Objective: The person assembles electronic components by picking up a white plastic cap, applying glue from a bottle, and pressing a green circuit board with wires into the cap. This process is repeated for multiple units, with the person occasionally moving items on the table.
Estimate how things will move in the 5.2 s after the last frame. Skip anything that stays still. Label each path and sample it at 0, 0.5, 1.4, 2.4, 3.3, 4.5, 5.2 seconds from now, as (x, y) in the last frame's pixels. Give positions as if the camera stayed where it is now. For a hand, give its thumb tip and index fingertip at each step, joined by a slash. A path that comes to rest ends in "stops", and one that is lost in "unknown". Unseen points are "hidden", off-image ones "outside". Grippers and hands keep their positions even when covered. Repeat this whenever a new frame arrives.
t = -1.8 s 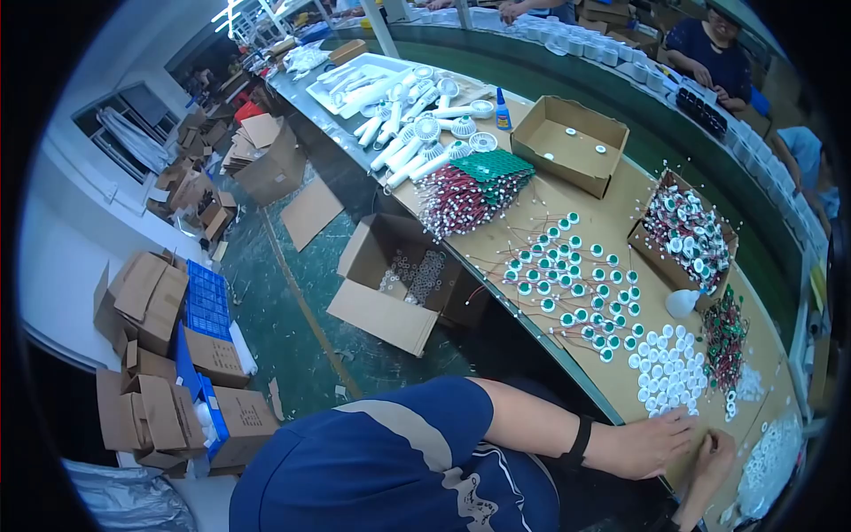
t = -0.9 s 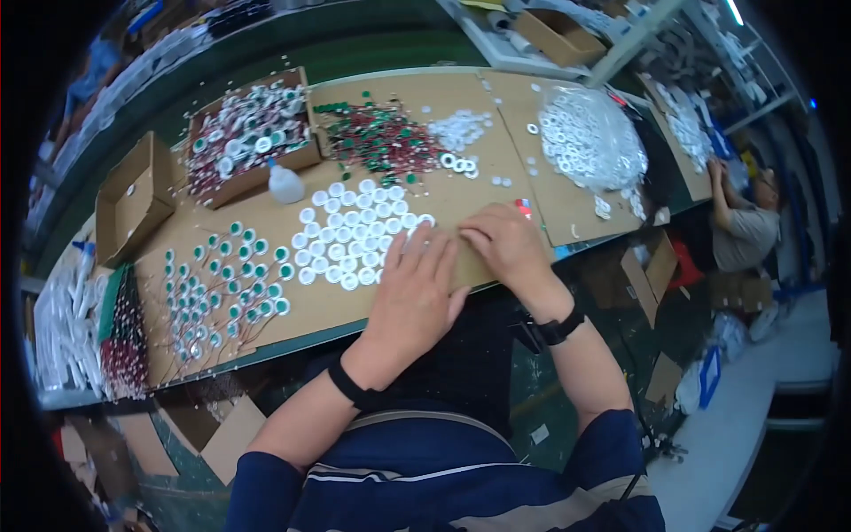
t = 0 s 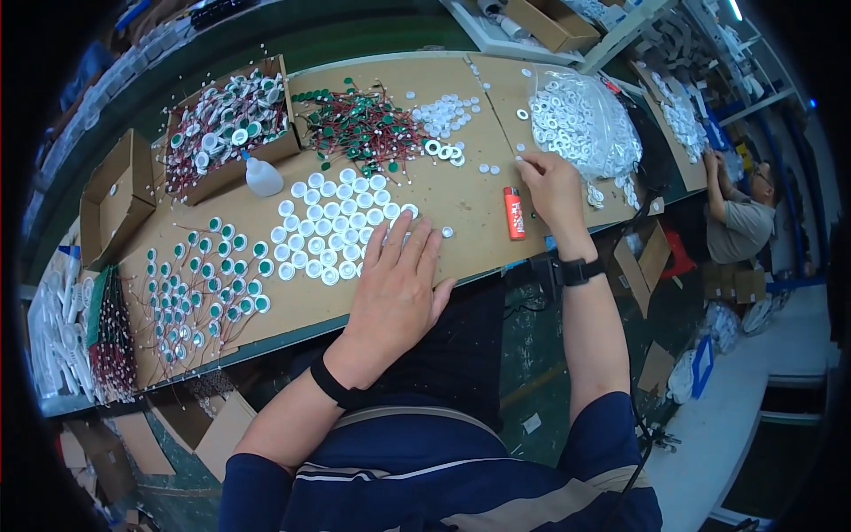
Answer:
small translucent disc: (519, 160) (475, 228) (475, 230) (465, 225) hidden hidden (469, 232)
right hand: (519, 165)/(524, 158) (488, 236)/(481, 223) (481, 236)/(478, 222) (470, 230)/(467, 214) (454, 186)/(450, 168) (455, 206)/(448, 193) (442, 193)/(438, 186)

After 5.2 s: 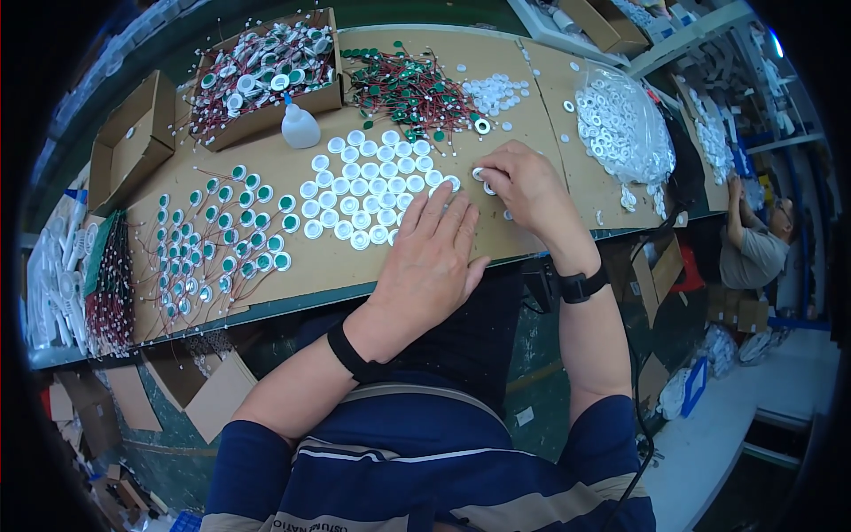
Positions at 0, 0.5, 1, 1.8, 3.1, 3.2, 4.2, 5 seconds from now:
small translucent disc: (508, 215) (508, 214) (508, 213) (492, 219) (479, 224) (479, 223) hidden hidden
white plastic ring cap: (479, 173) (489, 209) (481, 220) (481, 221) (477, 228) (477, 228) hidden hidden
right hand: (484, 173)/(479, 165) (496, 203)/(495, 195) (517, 222)/(517, 205) (496, 224)/(496, 210) (489, 231)/(488, 217) (488, 230)/(487, 216) (517, 217)/(519, 209) (525, 199)/(526, 187)

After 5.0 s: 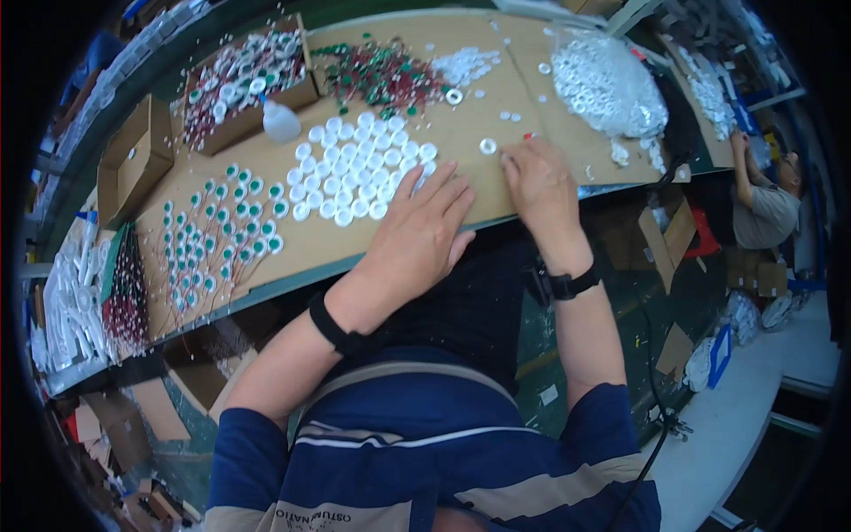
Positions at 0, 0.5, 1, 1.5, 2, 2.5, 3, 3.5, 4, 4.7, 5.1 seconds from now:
small translucent disc: (504, 153) (501, 182) (493, 191) (491, 195) (483, 195) (463, 197) (476, 201) (484, 204) (489, 204) (472, 209) (466, 208)
left hand: (467, 234)/(470, 193) (465, 223)/(474, 188) (460, 215)/(471, 182) unknown
right hand: (512, 161)/(512, 150) (505, 186)/(504, 173) (502, 196)/(499, 180) (500, 200)/(495, 184) (490, 202)/(488, 186) (474, 202)/(466, 185) (485, 204)/(482, 189) (492, 210)/(491, 195) (492, 212)/(492, 195) (480, 215)/(480, 200) (479, 217)/(475, 201)

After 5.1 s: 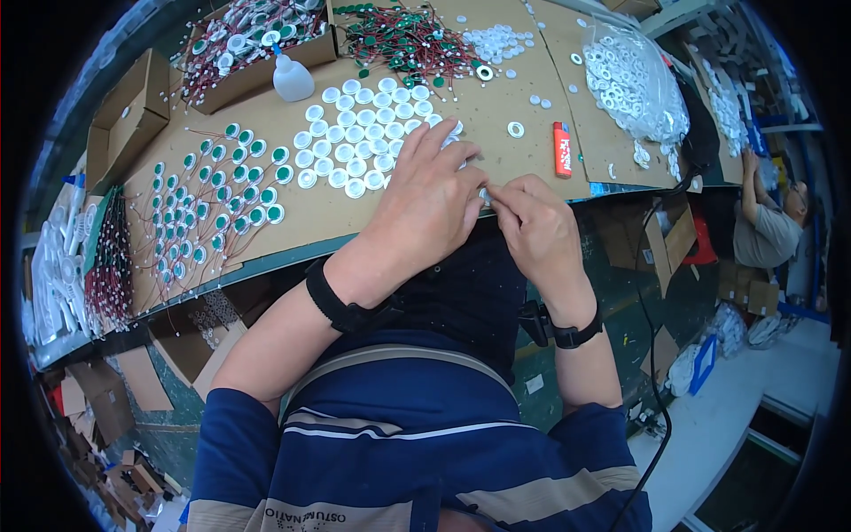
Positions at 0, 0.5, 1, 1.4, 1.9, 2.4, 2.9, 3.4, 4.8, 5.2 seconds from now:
small translucent disc: (484, 193) (462, 160) hidden hidden hidden hidden hidden hidden hidden hidden
white plastic ring cap: (483, 196) (454, 179) hidden hidden hidden hidden hidden hidden hidden hidden
left hand: (471, 199)/(482, 178) (440, 207)/(457, 165) (470, 245)/(471, 163) (427, 245)/(402, 159) (419, 226)/(386, 147) (415, 234)/(387, 155) (406, 236)/(382, 158) (385, 232)/(359, 159) (282, 267)/(225, 197) (222, 263)/(167, 205)
right hand: (495, 203)/(491, 186) (474, 165)/(473, 151) (498, 177)/(494, 161) (495, 175)/(493, 158) (483, 178)/(486, 155) (431, 197)/(437, 162) (410, 209)/(412, 168) (384, 185)/(373, 148) (339, 239)/(300, 184) (292, 221)/(221, 151)

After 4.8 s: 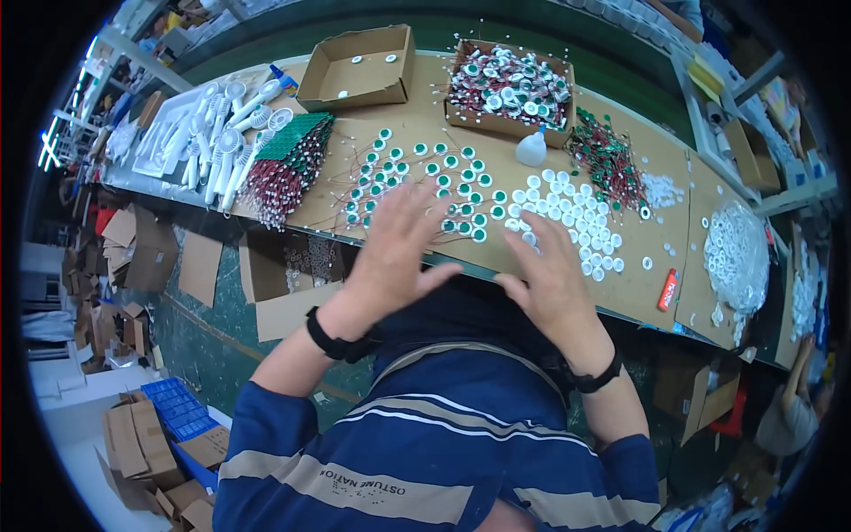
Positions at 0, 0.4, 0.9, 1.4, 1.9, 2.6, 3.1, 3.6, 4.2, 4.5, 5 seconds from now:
bunch of wired green-and-white caps: (423, 186) (413, 192) (408, 185) (415, 173) (424, 149) (417, 101) (522, 49) (522, 79) (518, 78) (514, 77) (509, 71)
left hand: (454, 272)/(454, 202) (391, 236)/(375, 165) (398, 214)/(390, 171) (402, 184)/(407, 159) (412, 152)/(420, 131) (409, 95)/(417, 88) (512, 43)/(515, 37) (496, 76)/(502, 57) (493, 71)/(491, 63) (481, 57)/(480, 53) (402, 94)/(404, 77)
right hand: (508, 278)/(509, 228) (468, 243)/(447, 160) (442, 211)/(428, 168) (438, 182)/(426, 166) (431, 155)/(429, 143) (422, 108)/(419, 99) (520, 57)/(514, 44) (551, 92)/(544, 73) (549, 77)/(535, 63) (561, 81)/(545, 65) (523, 127)/(512, 116)

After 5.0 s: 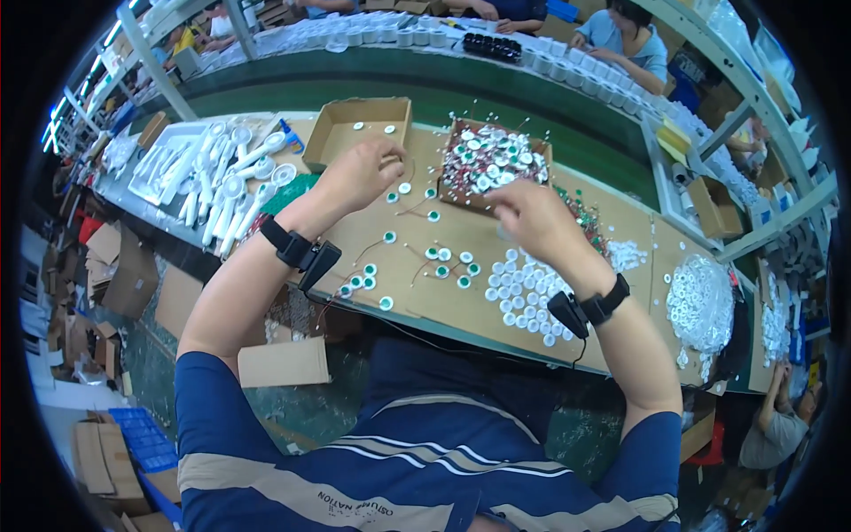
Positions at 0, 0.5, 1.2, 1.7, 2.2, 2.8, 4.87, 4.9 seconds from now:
small bunch of wired green-and-white caps: (449, 263) (441, 262) (421, 234) (413, 234) (417, 234) (413, 198) hidden hidden
wired green-and-white cap: (386, 303) (386, 303) (386, 303) (386, 303) (386, 303) (386, 303) (394, 278) (396, 270)
left hand: (400, 168)/(402, 151) (409, 215)/(410, 182) (396, 231)/(407, 221) (397, 248)/(407, 222) (407, 246)/(416, 226) (409, 207)/(410, 190) (343, 287)/(352, 268) (343, 285)/(352, 268)
right hand: (505, 206)/(496, 195) (465, 287)/(455, 256) (428, 256)/(431, 221) (428, 258)/(422, 220) (429, 241)/(427, 225) (415, 214)/(421, 203) (394, 289)/(395, 279) (396, 277)/(397, 270)

